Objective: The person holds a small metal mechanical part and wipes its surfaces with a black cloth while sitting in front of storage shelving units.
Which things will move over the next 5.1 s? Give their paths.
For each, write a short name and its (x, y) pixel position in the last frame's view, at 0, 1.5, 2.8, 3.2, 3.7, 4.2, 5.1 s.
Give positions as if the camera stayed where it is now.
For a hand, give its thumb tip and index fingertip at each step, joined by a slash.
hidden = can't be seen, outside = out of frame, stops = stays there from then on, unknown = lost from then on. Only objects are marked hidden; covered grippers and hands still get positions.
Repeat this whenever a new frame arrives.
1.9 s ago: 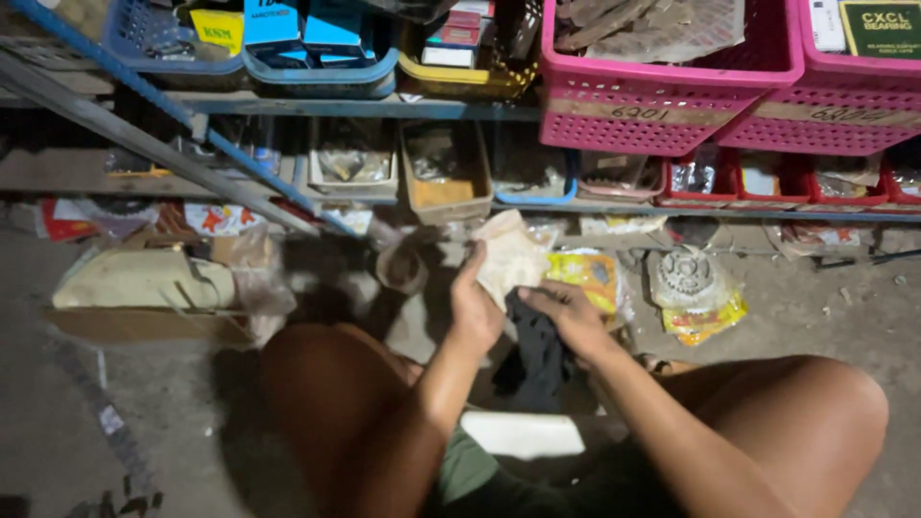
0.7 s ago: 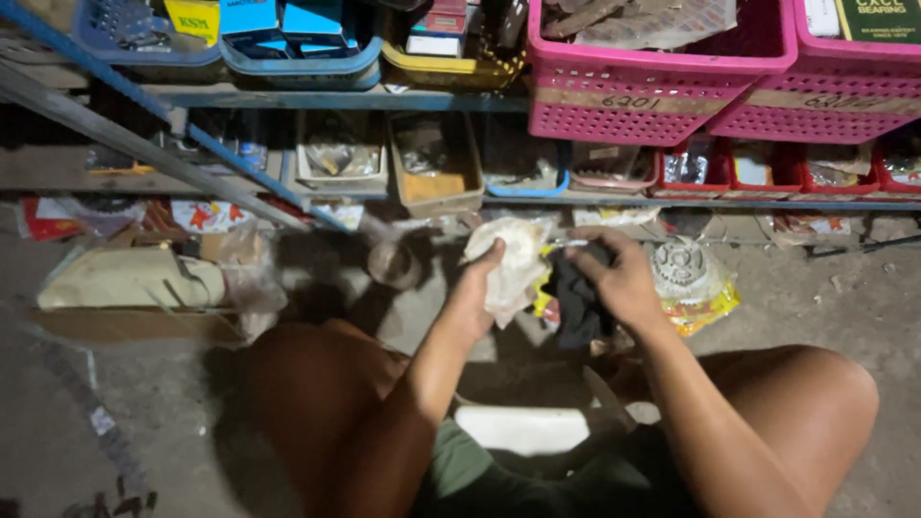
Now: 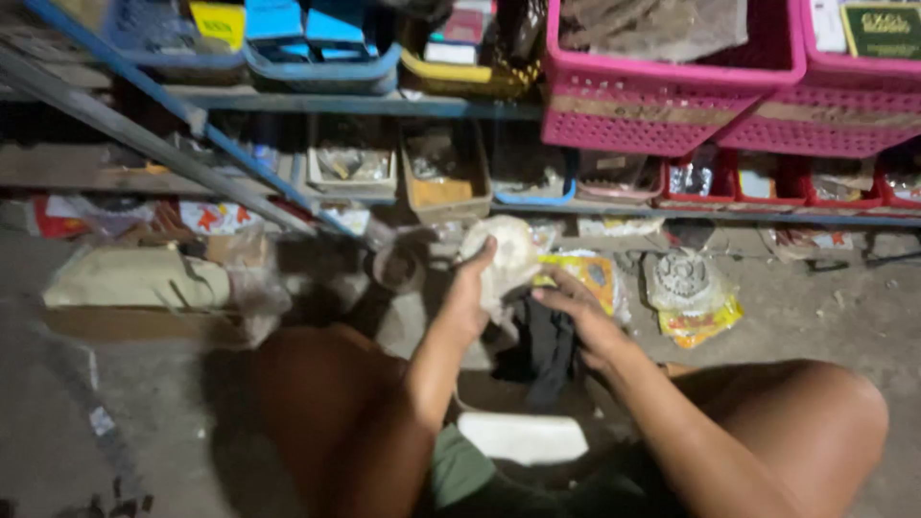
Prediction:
black cloth: (541, 345) (547, 346) (513, 307) (527, 317) (569, 300) (564, 308) (553, 311)
metal part in pinkish-white plastic packet: (504, 260) (514, 265) (506, 256) (513, 257) (529, 277) (525, 284) (521, 284)
left hand: (492, 235)/(505, 241) (505, 235)/(492, 225) (489, 232)/(491, 230) (487, 248)/(492, 243) (526, 257)/(517, 254) (555, 291)/(537, 271) (546, 285)/(527, 264)
right hand: (538, 295)/(534, 276) (542, 307)/(537, 297) (507, 316)/(511, 285) (534, 301)/(532, 278) (566, 271)/(572, 245) (564, 266)/(573, 253) (556, 273)/(564, 262)

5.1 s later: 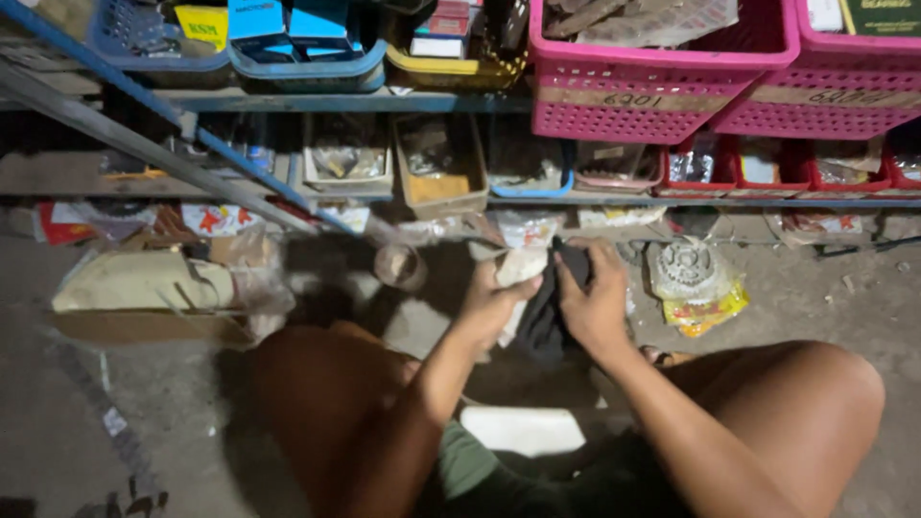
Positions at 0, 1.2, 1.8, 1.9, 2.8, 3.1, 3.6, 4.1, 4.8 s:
black cloth: (553, 307) (536, 312) (552, 354) (559, 359) (586, 345) (586, 347) (600, 315) (538, 277) (559, 271)
metal part in pinkish-white plastic packet: (520, 279) (509, 262) (518, 287) (520, 286) (524, 309) (529, 316) (531, 295) (526, 316) (523, 281)
left hand: (545, 280)/(526, 259) (522, 263)/(501, 248) (495, 260)/(527, 256) (465, 234)/(491, 233) (530, 259)/(532, 262) (547, 289)/(547, 272) (504, 243)/(526, 250) (501, 251)/(509, 255) (491, 252)/(499, 256)
right hand: (555, 268)/(563, 257) (536, 294)/(543, 285) (563, 293)/(547, 291) (557, 282)/(549, 279) (543, 305)/(570, 316) (552, 304)/(568, 318) (574, 269)/(574, 269) (534, 277)/(542, 268) (552, 263)/(554, 249)

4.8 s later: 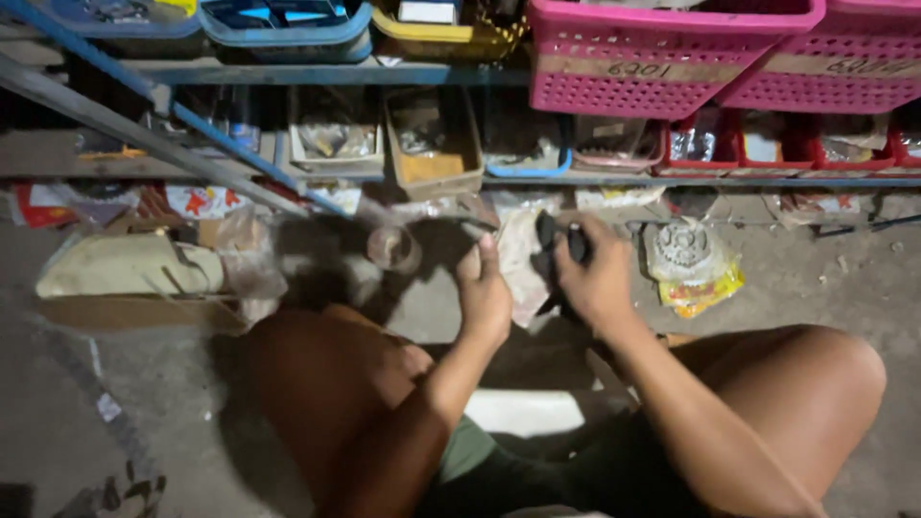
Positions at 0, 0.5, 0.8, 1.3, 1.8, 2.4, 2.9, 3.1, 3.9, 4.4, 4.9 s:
black cloth: (558, 256) (546, 291) (582, 278) (593, 311) (606, 264) (551, 257) (552, 264) (539, 270) (565, 260) (540, 283) (555, 262)
metal part in pinkish-white plastic packet: (521, 266) (515, 258) (522, 258) (523, 302) (531, 295) (531, 297) (529, 291) (530, 290) (535, 283) (530, 281) (525, 278)
left hand: (488, 237)/(496, 240) (478, 238)/(496, 234) (478, 230)/(481, 227) (511, 244)/(523, 254) (542, 287)/(548, 254) (543, 297)/(548, 287) (541, 287)/(549, 289) (533, 281)/(547, 274) (537, 290)/(547, 285) (529, 297)/(545, 289) (530, 290)/(545, 282)
right hand: (551, 248)/(553, 234) (536, 273)/(538, 264) (581, 236)/(583, 226) (568, 271)/(568, 271) (605, 237)/(605, 216) (549, 259)/(555, 252) (551, 264)/(558, 251) (538, 282)/(543, 265) (565, 251)/(566, 244) (531, 280)/(539, 272) (548, 261)/(554, 255)

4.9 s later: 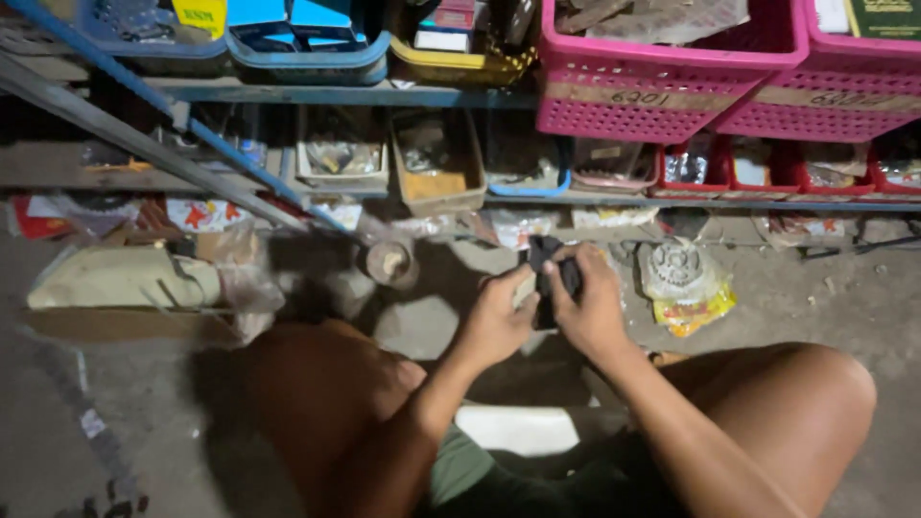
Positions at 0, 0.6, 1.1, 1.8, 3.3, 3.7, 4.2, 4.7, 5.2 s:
black cloth: (553, 275) (550, 280) (555, 279) (576, 282) (600, 271) (552, 272) (552, 260) (544, 264) (526, 299)
metal part in pinkish-white plastic packet: (524, 291) (524, 295) (527, 299) (524, 301) (524, 296) (523, 315) (528, 314) (517, 299) (520, 261)
left hand: (528, 302)/(543, 294) (534, 303)/(546, 289) (529, 309)/(540, 297) (535, 295)/(538, 267) (515, 249)/(534, 260) (517, 253)/(531, 280) (515, 258)/(521, 290) (499, 256)/(507, 272) (490, 248)/(507, 267)
right hand: (545, 274)/(551, 269) (542, 273)/(548, 271) (545, 271)/(550, 269) (573, 255)/(570, 245) (568, 289)/(595, 233) (543, 281)/(547, 255) (542, 273)/(542, 250) (537, 289)/(533, 260) (526, 326)/(522, 296)

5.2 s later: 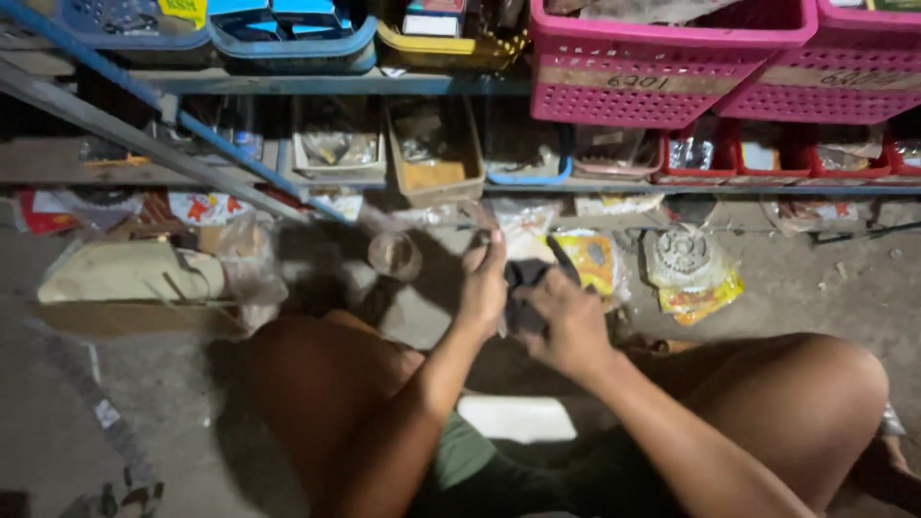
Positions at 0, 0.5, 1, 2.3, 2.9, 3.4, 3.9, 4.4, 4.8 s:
black cloth: (528, 294) (536, 274) (545, 269) (581, 262) (583, 288) (578, 315) (611, 249) (554, 244) (563, 248)
metal part in pinkish-white plastic packet: (522, 255) (510, 291) (519, 296) (529, 278) (528, 282) (539, 276) (540, 273) (539, 313) (528, 289)
left hand: (492, 242)/(510, 261) (516, 248)/(519, 251) (509, 254)/(521, 259) (507, 241)/(509, 236) (536, 264)/(524, 234) (515, 236)/(523, 241) (521, 241)/(524, 243) (522, 246)/(520, 253) (501, 242)/(515, 249)
right hand: (528, 321)/(524, 290) (533, 301)/(531, 273) (533, 298)/(533, 269) (568, 253)/(567, 235) (561, 249)/(567, 244) (583, 241)/(580, 247) (634, 211)/(637, 201) (533, 272)/(547, 248) (541, 267)/(553, 244)

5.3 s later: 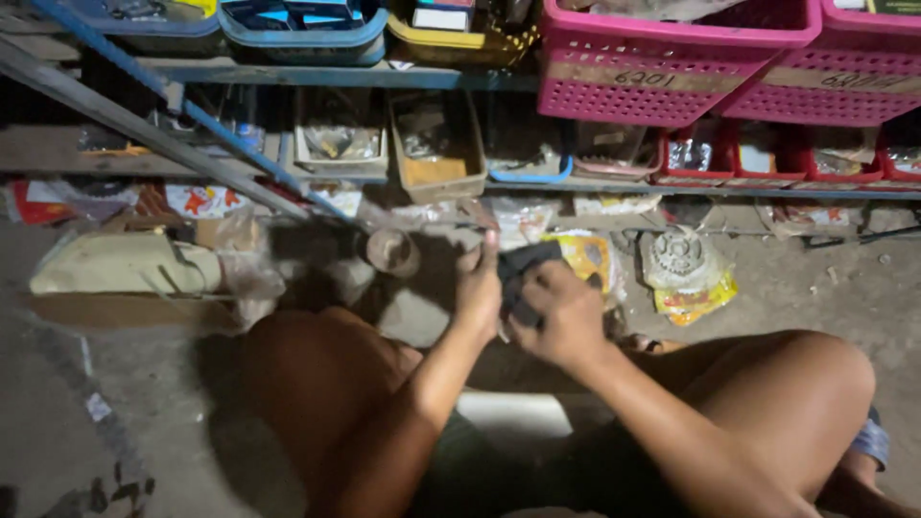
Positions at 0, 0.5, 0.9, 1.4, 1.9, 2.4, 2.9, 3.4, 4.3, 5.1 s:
black cloth: (527, 281) (568, 297) (563, 291) (530, 269) (476, 189) (484, 179) (523, 316) (561, 315) (527, 264) (572, 267)
metal part in pinkish-white plastic packet: (515, 242) (514, 275) (511, 306) (475, 284) (425, 242) (412, 240) (473, 254) (510, 270) hidden (515, 289)
metal part in cream plastic packet: hidden hidden (525, 240) (473, 204) (469, 120) (438, 111) (421, 135) stops
left hand: (490, 241)/(508, 247) (485, 227)/(496, 233) (531, 270)/(517, 250) (480, 238)/(467, 223) (394, 211)/(386, 196) (388, 214)/(381, 193) (456, 223)/(449, 199) (505, 238)/(517, 245) (499, 241)/(509, 247) (483, 239)/(500, 246)
right hand: (513, 314)/(528, 289) (543, 263)/(547, 245) (565, 236)/(561, 240) (507, 219)/(512, 217) (473, 127)/(485, 136) (438, 123)/(460, 142) (503, 249)/(505, 249) (545, 260)/(548, 256) (521, 281)/(520, 264) (603, 229)/(583, 224)

